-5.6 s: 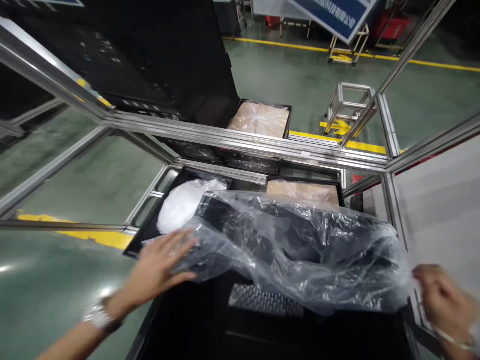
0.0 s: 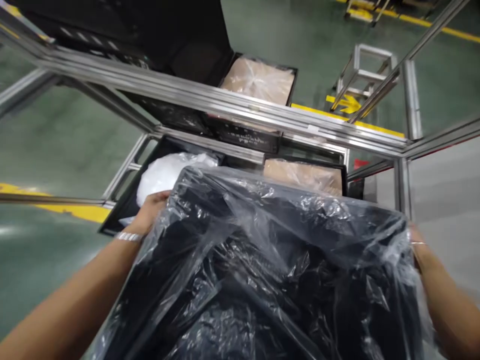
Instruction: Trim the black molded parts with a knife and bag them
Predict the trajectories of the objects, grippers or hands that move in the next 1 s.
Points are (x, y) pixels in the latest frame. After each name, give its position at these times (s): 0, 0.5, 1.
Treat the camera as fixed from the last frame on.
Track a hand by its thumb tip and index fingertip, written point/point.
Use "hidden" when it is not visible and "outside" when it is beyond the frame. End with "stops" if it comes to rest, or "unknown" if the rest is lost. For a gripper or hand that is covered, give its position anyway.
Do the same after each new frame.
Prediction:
right hand: (393, 215)/(385, 220) (359, 181)/(359, 190) (304, 279)/(298, 262)

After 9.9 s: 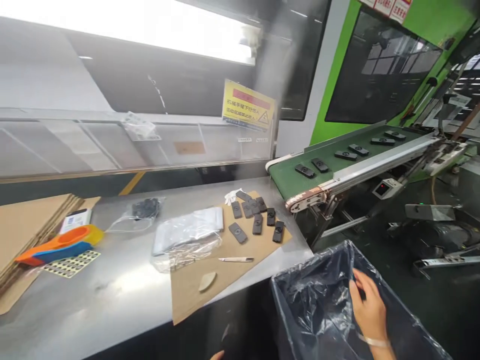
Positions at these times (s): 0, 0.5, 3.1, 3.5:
clear plastic liner bag: (337, 310) (296, 272) hidden hidden
large black plastic bin: (337, 320) (296, 277) hidden hidden
right hand: (353, 286)/(355, 273) (298, 174)/(306, 166) (103, 263)/(94, 252) outside

